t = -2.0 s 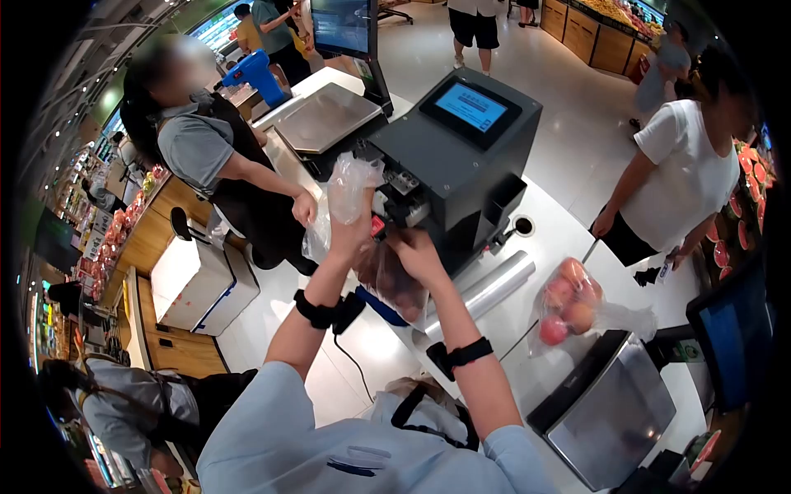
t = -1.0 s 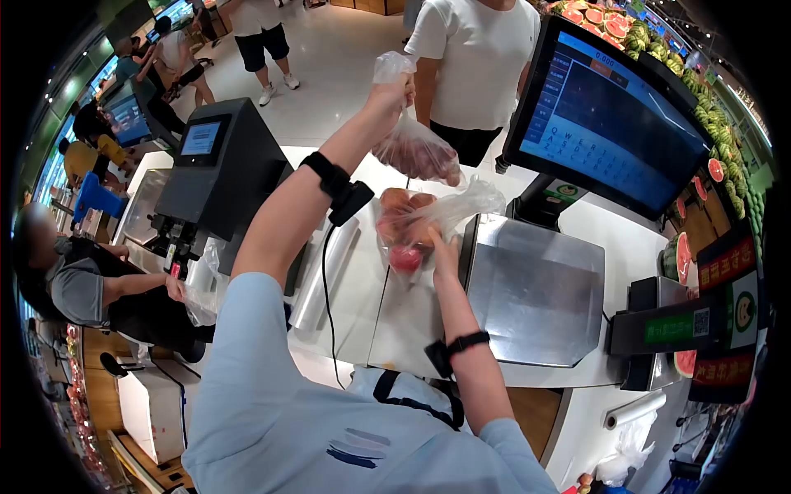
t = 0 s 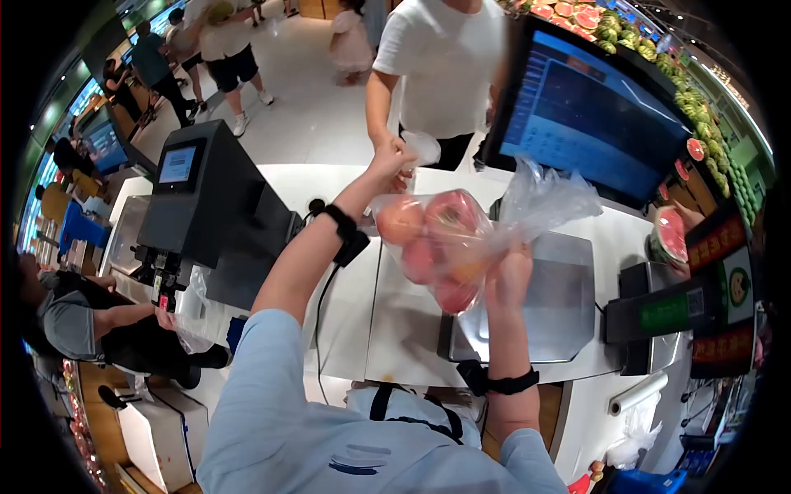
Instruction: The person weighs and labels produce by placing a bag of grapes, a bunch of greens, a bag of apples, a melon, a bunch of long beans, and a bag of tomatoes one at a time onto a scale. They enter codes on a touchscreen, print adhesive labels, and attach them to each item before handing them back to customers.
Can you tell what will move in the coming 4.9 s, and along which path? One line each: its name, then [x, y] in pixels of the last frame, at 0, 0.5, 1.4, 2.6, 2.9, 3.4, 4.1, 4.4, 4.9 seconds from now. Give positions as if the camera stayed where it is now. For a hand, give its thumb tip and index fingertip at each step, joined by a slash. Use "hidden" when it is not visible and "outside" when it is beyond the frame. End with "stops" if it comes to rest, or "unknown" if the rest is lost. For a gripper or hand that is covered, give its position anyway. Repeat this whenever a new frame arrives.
clear bag of red grapes: [398, 183] [378, 188] stops
clear bag of apples: [439, 247] [535, 307] [541, 295] [541, 295] [541, 295] [541, 295] [540, 296] [537, 298] [537, 302]
white apple price label: hidden hidden hidden hidden hidden hidden [594, 351] [592, 313] [572, 307]
left hand: [416, 152]/[408, 154] [427, 271]/[428, 255] [422, 320]/[419, 308] [561, 194]/[574, 194] [539, 237]/[550, 238] [594, 284]/[596, 248] [592, 281]/[582, 273] [585, 257]/[567, 252] [584, 265]/[569, 260]
right hand: [515, 224]/[507, 214] [595, 262]/[587, 252] [628, 317]/[626, 306] [631, 356]/[630, 350] [613, 346]/[611, 343] [590, 351]/[588, 343] [601, 351]/[600, 352] [608, 339]/[599, 319] [588, 330]/[577, 313]

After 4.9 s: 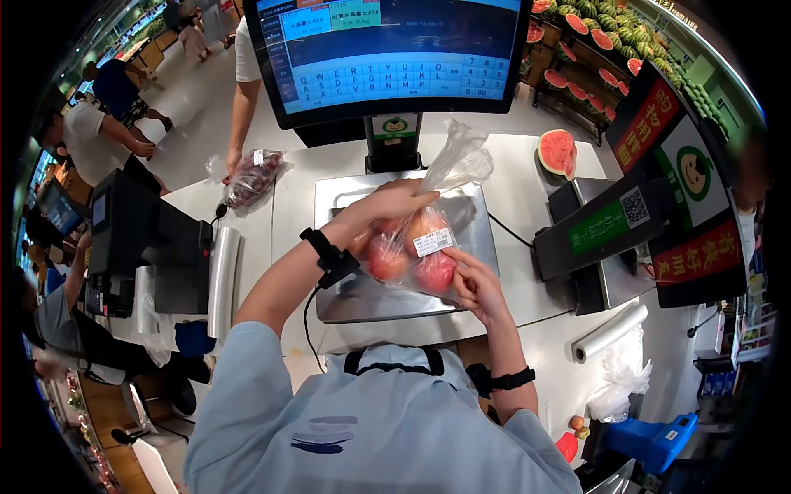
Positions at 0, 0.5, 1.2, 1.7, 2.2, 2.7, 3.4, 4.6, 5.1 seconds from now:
clear bag of apples: [407, 247] [408, 249] [402, 253] [298, 264] [193, 291] [179, 308] [142, 337] [134, 312] [214, 200]
white apple price label: [433, 242] [430, 240] [412, 262] [323, 268] [210, 273] [190, 309] [147, 346] [144, 322] [215, 198]
left hand: [436, 192]/[428, 192] [432, 192]/[426, 189] [439, 191]/[433, 186] [245, 181]/[249, 198] [167, 207]/[166, 242] [116, 247]/[118, 268] [105, 293]/[100, 286] [104, 276]/[99, 265] [216, 224]/[214, 206]
right hand: [461, 266]/[446, 248] [465, 246]/[453, 242] [471, 248]/[456, 261] [347, 248]/[309, 241] [309, 233]/[292, 232] [231, 246]/[211, 252] [137, 316]/[138, 314] [153, 275]/[151, 275] [218, 150]/[224, 158]

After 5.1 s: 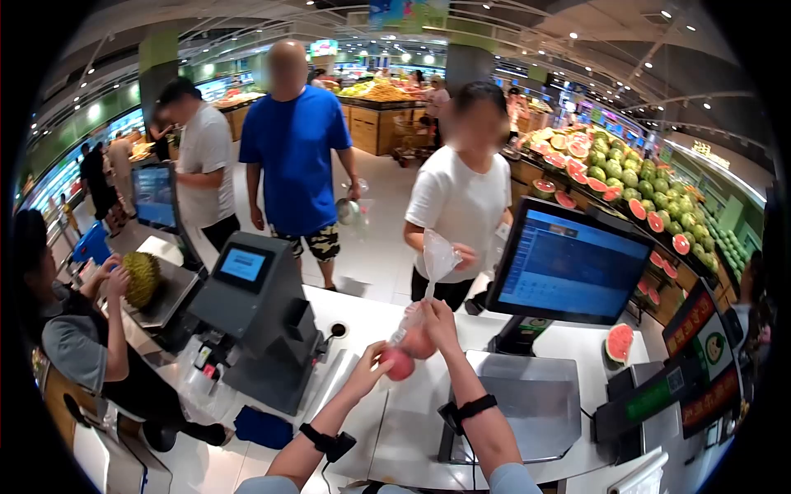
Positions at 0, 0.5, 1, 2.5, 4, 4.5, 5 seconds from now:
clear bag of apples: [412, 342] [428, 341] [473, 258] hidden hidden hidden hidden
wrapped winter melon slice: [347, 211] [347, 211] [347, 211] [417, 321] [385, 327] [376, 338] [368, 334]
bag of long green beans: hidden hidden [353, 241] [427, 388] [502, 378] [508, 387] [506, 408]
left hand: [392, 359]/[384, 339] [373, 380]/[367, 366] [365, 367]/[372, 365] [394, 323]/[395, 324] [361, 324]/[372, 321] [371, 345]/[373, 346] [393, 373]/[386, 364]
right hand: [422, 299]/[420, 306] [443, 309]/[443, 308] [435, 299]/[442, 283] [409, 358]/[430, 340] [532, 392]/[533, 373] [544, 408]/[544, 394] [535, 435]/[540, 402]

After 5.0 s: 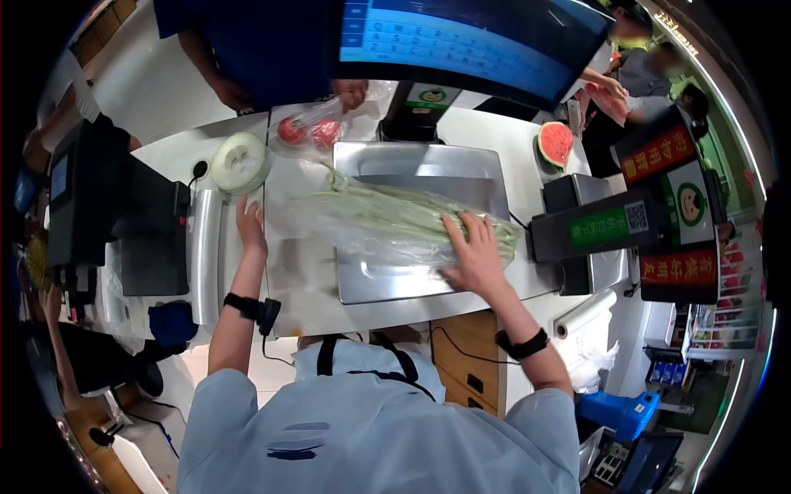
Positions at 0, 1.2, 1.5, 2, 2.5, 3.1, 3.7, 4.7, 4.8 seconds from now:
bag of long green beans: [408, 217] [407, 225] [407, 225] [407, 225] [395, 231] [400, 239] [406, 270] [413, 257] [411, 257]
left hand: [254, 200]/[247, 191] [371, 46]/[380, 20] [386, 31]/[396, 10] [400, 248]/[418, 221] [404, 297]/[412, 289] [411, 247]/[401, 206] [393, 313]/[395, 303] [419, 272]/[412, 265] [426, 271]/[417, 268]
right hand: [449, 261]/[447, 214] [569, 285]/[579, 277] [570, 285]/[578, 276] [554, 282]/[558, 275] [466, 294]/[474, 276] [503, 211]/[497, 214] [498, 288]/[493, 286] [496, 291]/[503, 278] [473, 298]/[486, 282]

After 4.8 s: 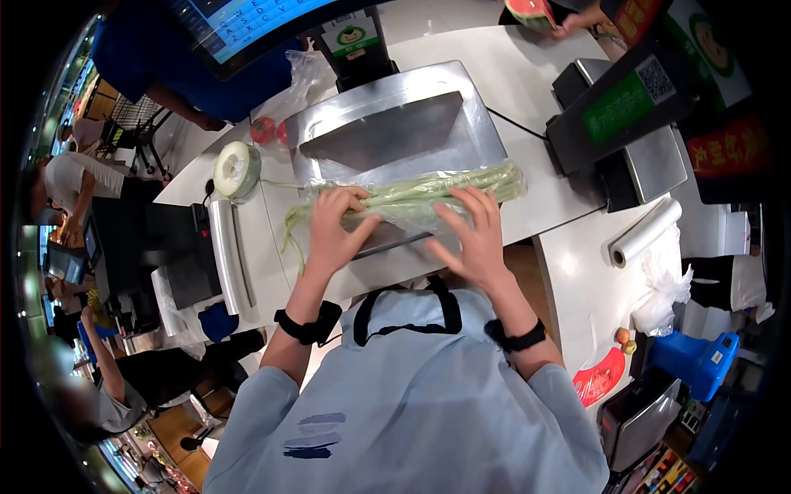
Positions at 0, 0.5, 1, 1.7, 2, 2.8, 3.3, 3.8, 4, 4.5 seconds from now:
bag of long green beans: [405, 203] [421, 193] [465, 192] [402, 200] [367, 208] [339, 221] [160, 245] [173, 207] [159, 210] [104, 30]
white bean price label: hidden hidden [509, 204] [429, 192] [428, 194] [424, 201] [272, 170] [203, 161] [202, 173] hidden
clear bag of two tomatoes: [274, 130] [274, 130] [274, 130] [274, 130] [274, 130] [274, 130] [274, 130] [274, 130] [270, 129] [215, 154]
left hand: [373, 213]/[357, 212] [405, 194]/[402, 171] [408, 195]/[419, 184] [403, 203]/[407, 192] [401, 205]/[402, 196] [390, 226]/[383, 180] [223, 226]/[206, 211] [221, 179]/[215, 186] [222, 187]/[205, 188] [197, 173]/[194, 158]
right hand: [438, 233]/[445, 209] [440, 161]/[447, 160] [512, 201]/[516, 195] [438, 178]/[448, 172] [409, 212]/[407, 176] [462, 216]/[427, 169] [231, 222]/[226, 184] [277, 141]/[264, 102] [280, 134]/[286, 117] [220, 124]/[224, 126]

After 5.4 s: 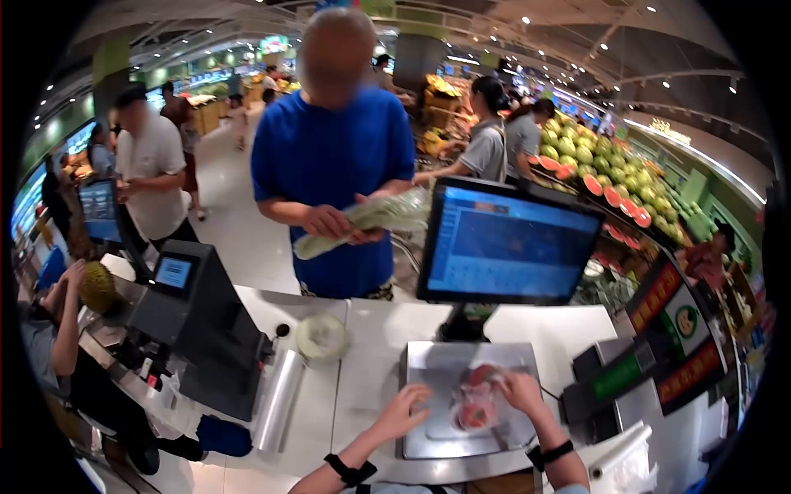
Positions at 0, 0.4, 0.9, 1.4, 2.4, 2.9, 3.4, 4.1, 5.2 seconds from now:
clear bag of two tomatoes: [477, 398] [483, 399] [483, 399] [483, 399] [478, 396] [493, 402] [484, 404] stops
left hand: [428, 409]/[429, 391] [376, 408]/[376, 393] [353, 414]/[351, 401] [356, 414]/[354, 401] [468, 410]/[453, 403] [476, 414]/[482, 389] [460, 421]/[462, 389] [357, 336]/[353, 322] [468, 361]/[466, 352]
right hand: [498, 381]/[503, 379] [520, 382]/[530, 373] [576, 389]/[577, 383] [574, 389]/[575, 382] [515, 374]/[519, 364] [515, 404]/[530, 378] [509, 421]/[532, 392] [615, 428]/[625, 421] [534, 372]/[536, 354]

